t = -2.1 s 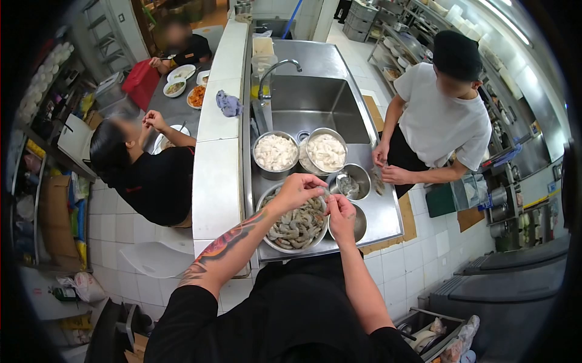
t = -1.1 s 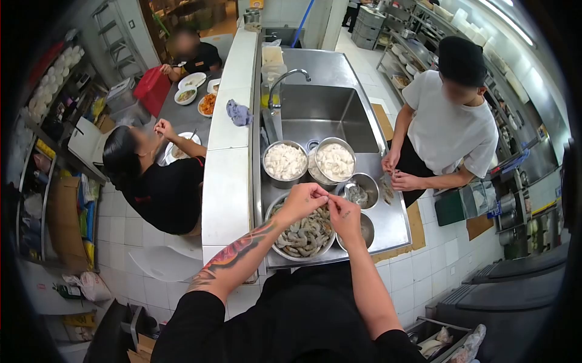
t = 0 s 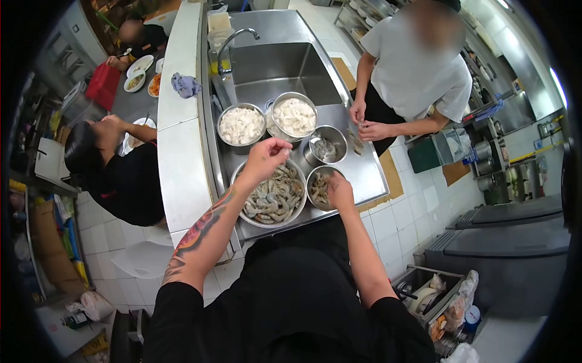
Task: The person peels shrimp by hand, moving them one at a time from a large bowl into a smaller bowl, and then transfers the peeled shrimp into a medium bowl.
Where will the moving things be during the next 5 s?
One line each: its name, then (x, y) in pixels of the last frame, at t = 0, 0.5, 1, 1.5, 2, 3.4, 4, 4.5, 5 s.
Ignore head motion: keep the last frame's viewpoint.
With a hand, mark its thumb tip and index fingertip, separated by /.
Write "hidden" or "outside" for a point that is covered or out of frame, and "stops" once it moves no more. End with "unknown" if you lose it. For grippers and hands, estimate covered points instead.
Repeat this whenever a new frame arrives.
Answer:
raw grey shrimp: (327, 180) (319, 146) hidden hidden hidden hidden hidden hidden hidden
raw grey shrimp: hidden hidden hidden (267, 165) (286, 162) (285, 155) (289, 160) (288, 162) (285, 165)
left hand: (288, 150)/(290, 145) (284, 147)/(285, 136) (262, 127)/(262, 119) (266, 130)/(267, 121) (282, 155)/(279, 153) (285, 149)/(289, 145) (286, 157)/(288, 153) (286, 150)/(287, 147) (282, 157)/(285, 148)
right hand: (331, 176)/(330, 171) (320, 151)/(322, 143) (258, 180)/(256, 178) (268, 167)/(270, 164) (283, 163)/(283, 159) (288, 155)/(284, 156) (287, 160)/(287, 161) (304, 162)/(303, 165) (319, 175)/(324, 177)

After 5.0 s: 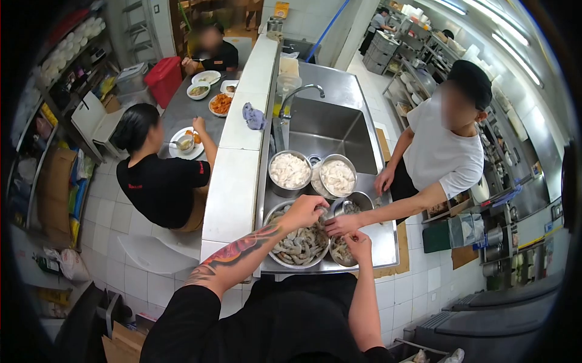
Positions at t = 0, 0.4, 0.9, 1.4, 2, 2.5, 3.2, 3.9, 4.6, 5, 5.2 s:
right hand: (345, 233)/(348, 236) (342, 237)/(347, 232) (324, 216)/(326, 208) (331, 217)/(325, 214) (332, 215)/(331, 210) (334, 214)/(334, 211) (335, 216)/(333, 211) (335, 215)/(332, 211) (339, 214)/(336, 211) (347, 232)/(346, 232) (337, 218)/(333, 220)

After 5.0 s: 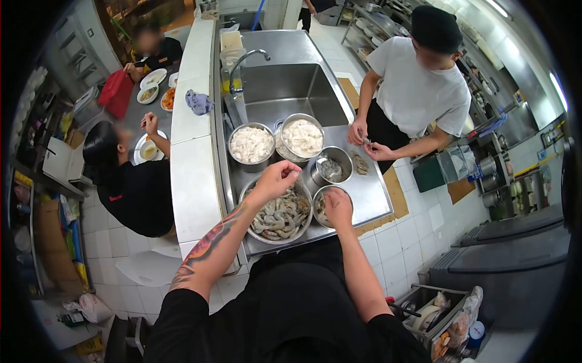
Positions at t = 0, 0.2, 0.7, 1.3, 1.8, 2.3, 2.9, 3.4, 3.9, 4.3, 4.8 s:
raw grey shrimp: (298, 180) (301, 182) (305, 181) (306, 183) (332, 173) hidden hidden hidden hidden hidden hidden
left hand: (296, 172)/(299, 169) (300, 175)/(301, 170) (298, 175)/(301, 170) (299, 179)/(303, 174) (293, 165)/(295, 154) (283, 153)/(284, 145) (291, 176)/(290, 169) (292, 174)/(294, 169) (299, 173)/(302, 172) (295, 176)/(296, 170) (293, 173)/(291, 168)
right hand: (326, 193)/(326, 193) (309, 182)/(305, 185) (310, 182)/(309, 188) (313, 187)/(314, 180) (332, 169)/(334, 163) (267, 189)/(266, 186) (294, 178)/(294, 173) (293, 179)/(290, 179) (317, 184)/(313, 184) (308, 181)/(309, 173) (296, 177)/(295, 169)

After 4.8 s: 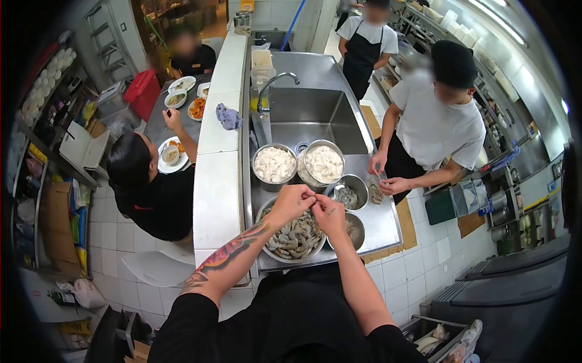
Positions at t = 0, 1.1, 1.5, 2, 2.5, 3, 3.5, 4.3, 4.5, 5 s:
raw grey shrimp: (315, 199) (318, 205) (321, 201) (326, 201) (318, 200) (320, 204) (344, 226) hidden hidden hidden
right hand: (316, 201)/(315, 193) (324, 201)/(317, 199) (323, 199)/(322, 194) (327, 196)/(326, 194) (344, 215)/(342, 213) (324, 202)/(321, 207) (343, 220)/(345, 214) (297, 236)/(298, 230) (293, 239)/(295, 233) (315, 212)/(316, 211)

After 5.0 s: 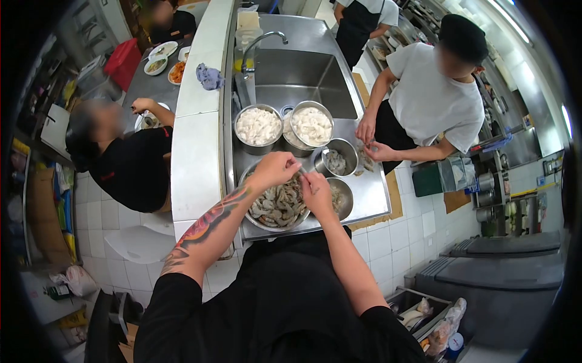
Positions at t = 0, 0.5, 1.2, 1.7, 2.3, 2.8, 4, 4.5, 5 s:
left hand: (298, 163)/(295, 161) (296, 163)/(293, 164) (299, 159)/(300, 157) (304, 165)/(306, 160) (298, 163)/(303, 159) (300, 164)/(301, 159) (307, 161)/(310, 155) stops
right hand: (302, 177)/(303, 175) (300, 175)/(298, 169) (306, 169)/(301, 171) (310, 178)/(311, 178) (328, 194)/(333, 188) (302, 168)/(304, 161) (314, 161)/(314, 157) (331, 180)/(332, 180) (310, 162)/(304, 168)

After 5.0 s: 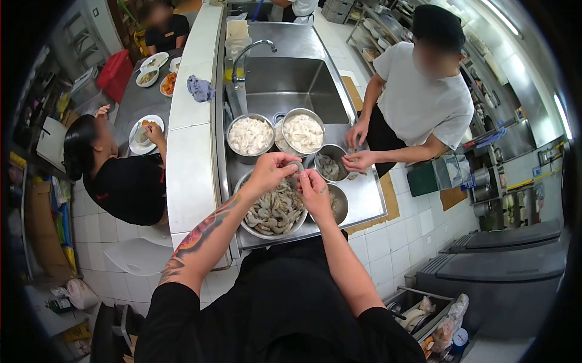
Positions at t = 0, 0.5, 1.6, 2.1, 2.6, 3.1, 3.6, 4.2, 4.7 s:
raw grey shrimp: (299, 170) (299, 170) (296, 168) (339, 156) hidden hidden hidden hidden hidden
raw grey shrimp: hidden hidden hidden hidden hidden (270, 202) (278, 199) (278, 193) (275, 189)
left hand: (296, 166)/(299, 159) (294, 162)/(299, 157) (284, 168)/(286, 166) (286, 172)/(291, 169) (276, 173)/(280, 170) (270, 191)/(270, 187) (270, 192)/(272, 189) (272, 193)/(275, 187) (269, 186)/(271, 180)
right hand: (302, 170)/(296, 175) (328, 189)/(327, 188) (309, 184)/(306, 181) (340, 158)/(342, 150) (260, 219)/(258, 216) (267, 206)/(267, 202) (273, 198)/(275, 194) (277, 193)/(275, 192) (272, 191)/(274, 190)

